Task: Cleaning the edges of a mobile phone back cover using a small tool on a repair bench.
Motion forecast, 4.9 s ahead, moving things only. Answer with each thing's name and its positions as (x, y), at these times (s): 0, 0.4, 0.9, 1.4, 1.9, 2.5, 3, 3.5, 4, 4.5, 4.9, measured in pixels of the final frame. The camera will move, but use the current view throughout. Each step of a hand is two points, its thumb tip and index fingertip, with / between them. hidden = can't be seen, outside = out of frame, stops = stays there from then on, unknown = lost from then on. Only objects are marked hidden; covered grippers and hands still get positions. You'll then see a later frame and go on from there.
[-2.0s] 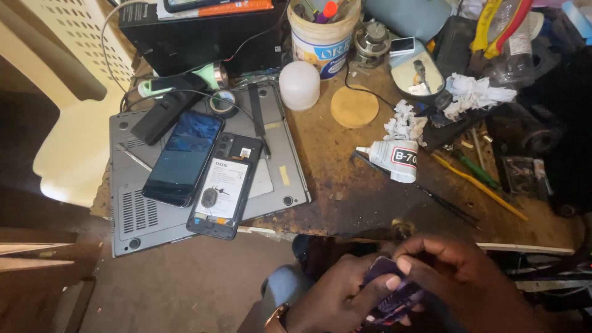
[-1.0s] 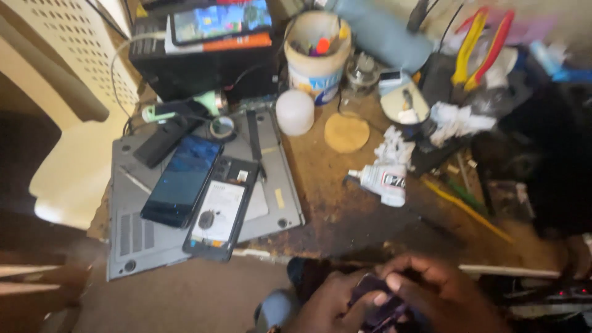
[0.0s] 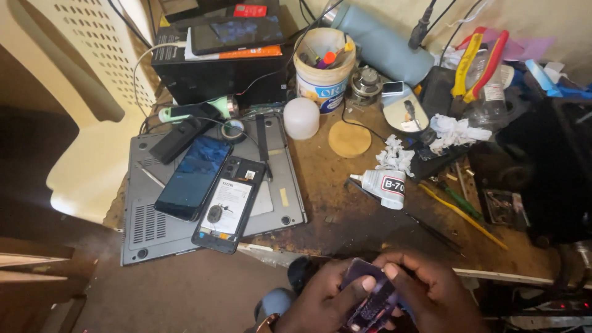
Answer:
phone back cover with purple print and dark inside: (370, 298) (361, 307) (349, 295) (342, 262) (363, 243) (391, 274) (345, 223) (342, 242) (328, 229) (343, 239) (341, 235)
left hand: (373, 276)/(384, 287) (373, 285)/(379, 297) (348, 264)/(368, 254) (309, 236)/(334, 213) outside/(393, 278) (347, 267)/(346, 237) (345, 250)/(347, 230) (336, 251)/(325, 205) (283, 234)/(345, 203) (331, 254)/(363, 226) (312, 246)/(361, 225)
right hand: (387, 267)/(374, 271) (378, 269)/(377, 284) (424, 242)/(420, 244) (384, 282)/(374, 285) (403, 268)/(397, 268) (406, 241)/(413, 254) (481, 229)/(471, 231) (366, 309)/(358, 311) outside outside/(348, 330) (368, 326)/outside

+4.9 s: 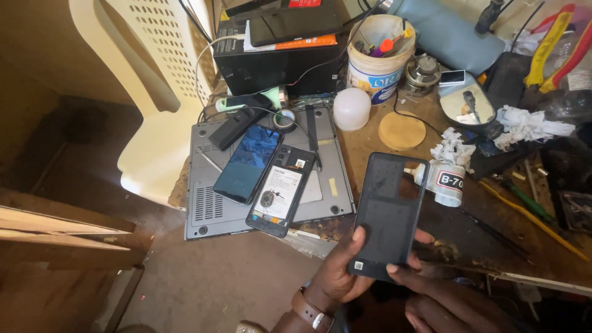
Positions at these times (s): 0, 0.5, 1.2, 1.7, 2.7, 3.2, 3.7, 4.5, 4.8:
phone back cover with purple print and dark inside: (388, 217) (371, 204) (335, 185) (337, 186) (368, 194) (391, 214) (399, 218) stops
black tweezers: (497, 234) (497, 234) (497, 234) (497, 234) (479, 250) (467, 262) (464, 260) (466, 265) (463, 266)
left hand: (360, 225)/(409, 209) (341, 217)/(395, 205) (313, 199)/(352, 177) (315, 200)/(352, 176) (364, 210)/(388, 189) (350, 218)/(418, 215) (356, 220)/(428, 219) (355, 221)/(429, 227) (356, 222)/(427, 224)
right hand: (412, 307)/(409, 324) (443, 280)/(419, 286) (489, 234)/(473, 206) (448, 263)/(428, 228) (558, 243)/(568, 235) (425, 274)/(428, 262) (423, 271)/(426, 264) (423, 274)/(423, 264) (428, 273)/(424, 272)

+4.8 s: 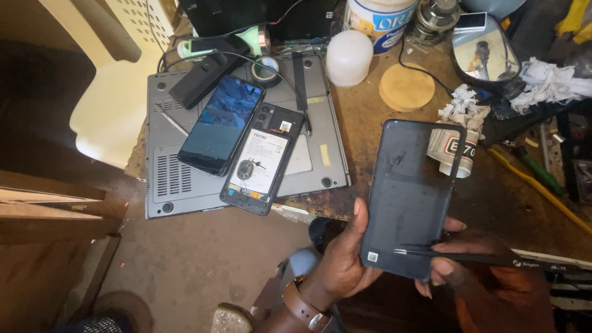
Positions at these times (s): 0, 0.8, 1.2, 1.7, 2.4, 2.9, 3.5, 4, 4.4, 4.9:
phone back cover with purple print and dark inside: (412, 200) (407, 197) (422, 185) (425, 185) (428, 183) (446, 175) (450, 173) (450, 173) (443, 175) (395, 219)
black tweezers: (490, 260) (503, 210) (507, 194) stops
left hand: (355, 201)/(442, 204) (361, 203)/(434, 193) (410, 224)/(418, 188) (421, 230)/(429, 211) (408, 245)/(420, 209) (406, 242)/(427, 218) (405, 230)/(398, 239) (409, 232)/(403, 239) (410, 238)/(395, 245) (368, 195)/(389, 182)
right hand: (441, 263)/(434, 259) (505, 208)/(527, 185) (428, 252)/(417, 243) (432, 249)/(417, 242) (435, 250)/(419, 245) (450, 238)/(433, 246) (455, 245)/(439, 243) (454, 241)/(444, 242) (451, 242)/(441, 251) (420, 274)/(399, 255)

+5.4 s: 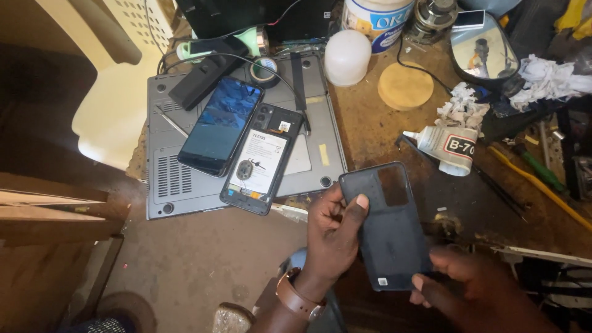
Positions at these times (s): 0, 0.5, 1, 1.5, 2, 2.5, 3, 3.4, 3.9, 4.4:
phone back cover with purple print and dark inside: (387, 227) (392, 228) (413, 246) (422, 253) (414, 253) (420, 256) (421, 258) (412, 255) (413, 251) (418, 254)
left hand: (363, 196)/(372, 199) (406, 229)/(385, 242) (435, 249)/(441, 241) (446, 258)/(457, 243) (436, 253)/(448, 248) (448, 260)/(456, 251) (443, 259)/(450, 256) (432, 251)/(439, 229) (439, 255)/(442, 253) (443, 256)/(448, 249)
right hand: (413, 279)/(397, 272) (412, 279)/(397, 264) (442, 250)/(440, 243) (444, 247)/(443, 257) (441, 259)/(433, 255) (441, 257)/(451, 273) (440, 256)/(439, 266) (442, 259)/(432, 253) (436, 253)/(449, 266) (439, 253)/(450, 266)

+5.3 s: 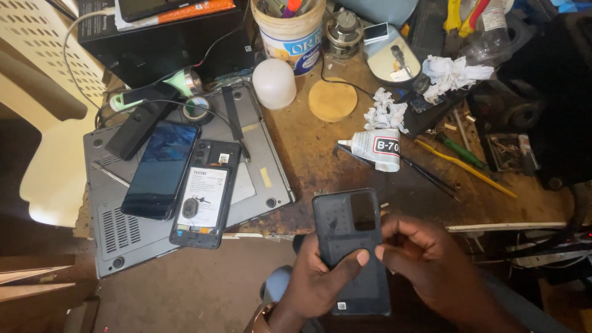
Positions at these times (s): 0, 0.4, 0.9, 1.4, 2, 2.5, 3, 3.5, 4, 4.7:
phone back cover with purple print and dark inside: (352, 253) (356, 254) (356, 256) (355, 259) (369, 257) (342, 247) (333, 246) (339, 252) (340, 253) (341, 257)
black tweezers: (430, 177) (430, 177) (430, 177) (430, 177) (430, 177) (430, 177) (463, 183) (433, 219) (436, 231) (427, 223)
left hand: (364, 249)/(367, 236) (369, 251)/(374, 243) (367, 253)/(374, 235) (365, 254)/(374, 236) (326, 230)/(328, 233) (314, 215)/(337, 185) (336, 232)/(339, 191) (350, 239)/(357, 224) (349, 244)/(356, 228) (351, 247)/(358, 232)
right hand: (377, 252)/(387, 254) (377, 247)/(390, 258) (381, 251)/(361, 230) (377, 244)/(377, 250) (385, 242)/(402, 249) (435, 196)/(436, 174) (472, 210)/(475, 201) (394, 239)/(396, 230) (391, 240)/(396, 231) (388, 245)/(394, 231)

